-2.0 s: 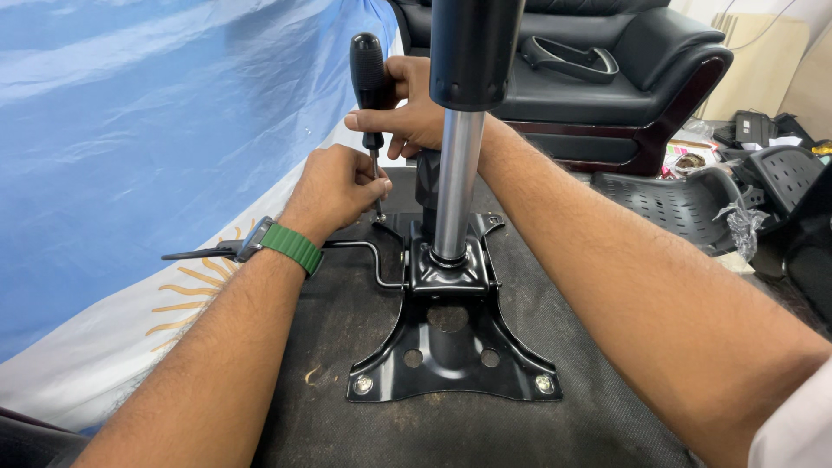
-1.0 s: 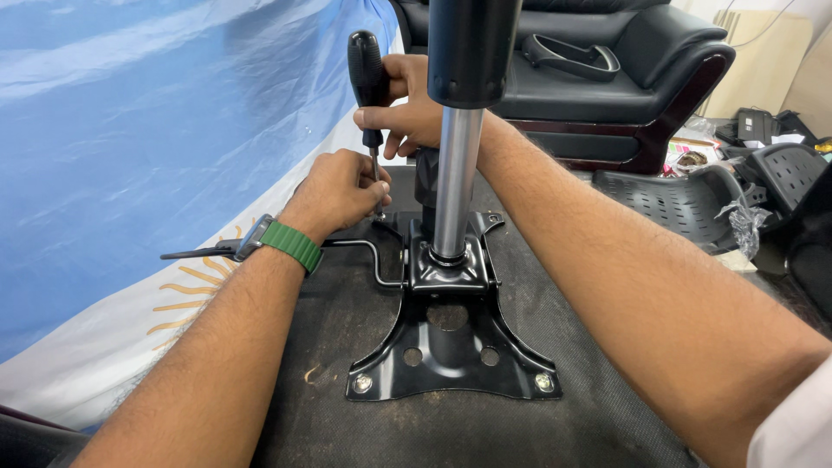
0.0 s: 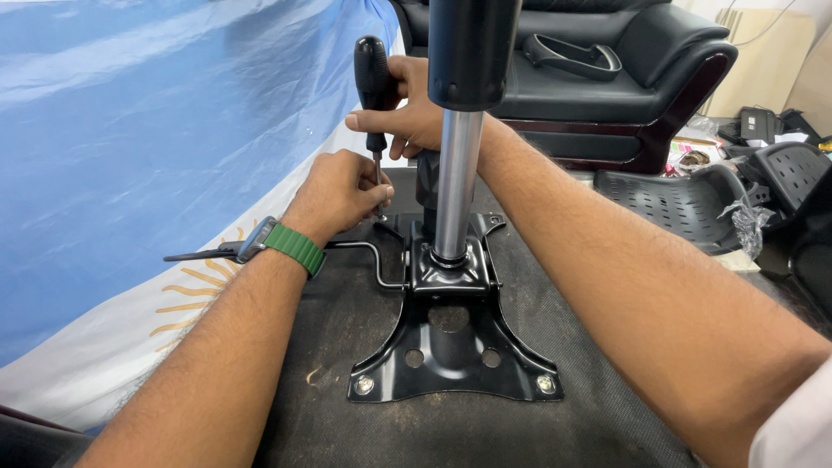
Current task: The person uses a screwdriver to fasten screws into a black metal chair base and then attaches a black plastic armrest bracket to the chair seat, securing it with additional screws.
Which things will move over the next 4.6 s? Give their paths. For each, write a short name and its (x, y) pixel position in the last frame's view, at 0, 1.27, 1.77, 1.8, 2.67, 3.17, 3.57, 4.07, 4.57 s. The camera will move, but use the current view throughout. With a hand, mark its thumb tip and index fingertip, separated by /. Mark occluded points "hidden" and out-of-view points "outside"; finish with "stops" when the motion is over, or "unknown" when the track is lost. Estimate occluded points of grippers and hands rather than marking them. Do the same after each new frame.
left hand: (384, 191)/(383, 195) (386, 195)/(382, 193) (384, 201)/(381, 194) (385, 201)/(380, 194) (383, 198)/(378, 197) (385, 194)/(379, 193) (385, 200)/(378, 196) (383, 204)/(379, 200) (381, 215)/(382, 203)
right hand: (355, 120)/(381, 90) (354, 112)/(375, 81) (356, 113)/(370, 89) (356, 113)/(372, 91) (351, 116)/(370, 98) (350, 116)/(380, 112) (350, 115)/(377, 106) (358, 119)/(376, 99) (364, 121)/(373, 84)

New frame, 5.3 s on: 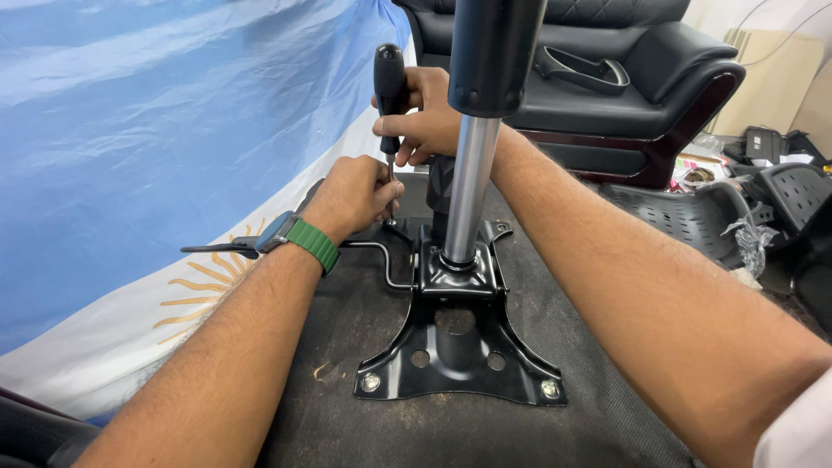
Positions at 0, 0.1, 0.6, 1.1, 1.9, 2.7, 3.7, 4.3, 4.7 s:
black-handled screwdriver: (390, 108) (388, 110) (396, 102) (391, 106) (396, 105) (396, 107) (397, 108) (400, 108) (403, 121)
left hand: (402, 188)/(390, 203) (401, 189)/(391, 204) (403, 183)/(391, 199) (401, 187)/(391, 203) (403, 196)/(391, 207) (402, 198)/(392, 206) (403, 202)/(391, 209) (401, 205)/(388, 211) (402, 211)/(391, 206)
right hand: (375, 127)/(386, 100) (375, 125)/(391, 108) (384, 114)/(398, 86) (375, 122)/(399, 89) (382, 118)/(401, 99) (372, 128)/(398, 98) (377, 126)/(403, 77) (378, 125)/(403, 108) (370, 141)/(404, 131)

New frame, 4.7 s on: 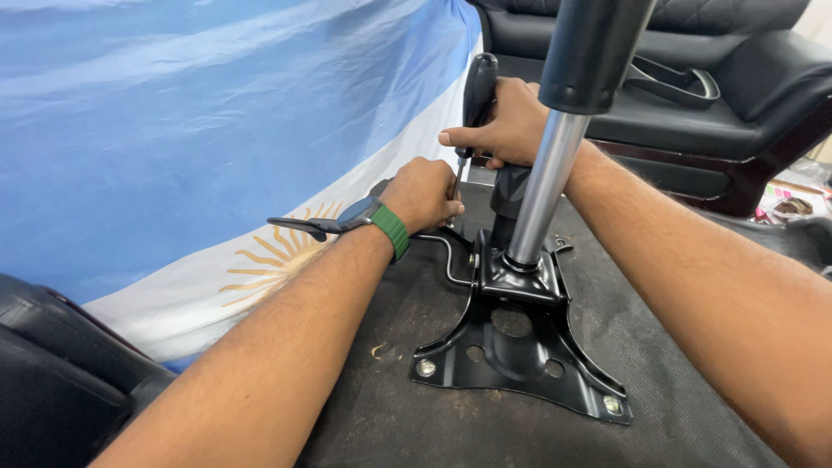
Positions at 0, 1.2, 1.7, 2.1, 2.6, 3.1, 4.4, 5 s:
black-handled screwdriver: (473, 120) (474, 112) (472, 112) (477, 114) (471, 113) (471, 106) (448, 182) (298, 257)
left hand: (459, 209)/(449, 204) (459, 202)/(448, 197) (458, 202)/(449, 197) (459, 208)/(450, 204) (460, 207)/(452, 205) (464, 194)/(453, 199) (382, 258)/(378, 255) (257, 323)/(271, 304)
right hand: (440, 137)/(473, 130) (452, 132)/(470, 142) (446, 133)/(471, 135) (460, 123)/(465, 113) (447, 129)/(474, 122) (450, 122)/(466, 111) (650, 95)/(589, 92) (307, 247)/(359, 170)

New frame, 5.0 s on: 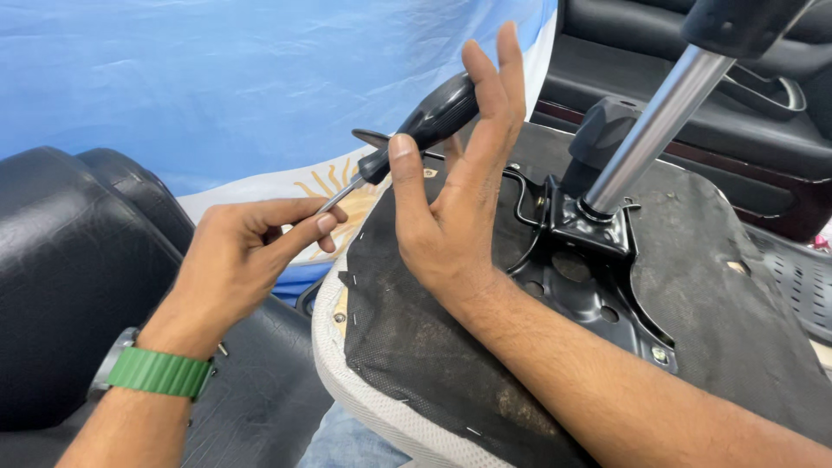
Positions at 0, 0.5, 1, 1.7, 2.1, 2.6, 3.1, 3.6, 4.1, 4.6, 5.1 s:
black-handled screwdriver: (403, 140) (233, 238) (205, 305) (217, 382) (216, 384) (212, 381) (212, 381) (212, 381) (212, 381) (212, 381) hidden
black-handled screwdriver: (160, 345) (160, 345) (160, 345) (160, 345) (160, 345) (160, 345) (164, 335) (147, 311) (222, 262) (299, 157) (470, 70)
left hand: (326, 222)/(336, 211) (219, 290)/(209, 292) (199, 352)/(183, 365) (197, 410)/(188, 405) (187, 412)/(180, 401) (139, 368)/(128, 340) (149, 384)/(135, 357) (133, 356)/(117, 334) (197, 274)/(202, 274) (236, 139)/(264, 166) (406, 107)/(413, 95)
right hand: (402, 142)/(472, 69) (241, 210)/(242, 177) (213, 282)/(235, 258) (229, 338)/(246, 308) (227, 337)/(247, 311) (223, 338)/(241, 315) (220, 337)/(241, 317) (215, 324)/(223, 296) (247, 272)/(223, 222) (303, 179)/(301, 146) (455, 21)/(477, 49)

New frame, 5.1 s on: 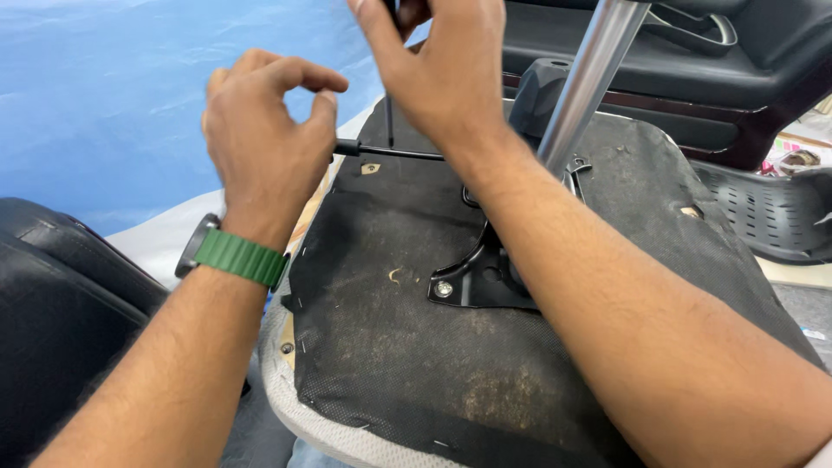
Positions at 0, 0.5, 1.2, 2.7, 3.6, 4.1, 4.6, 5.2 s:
black-handled screwdriver: (389, 45) (443, 60) (439, 56) (452, 36) (469, 39) stops
left hand: (327, 97)/(333, 82) (456, 59)/(452, 51) (456, 84)/(450, 82) (467, 85)/(454, 80) (462, 141)/(453, 141) (459, 145)/(450, 147) stops
right hand: outside/(388, 20) (422, 23)/(437, 31) outside/(739, 17) outside outside (467, 0)/outside outside outside

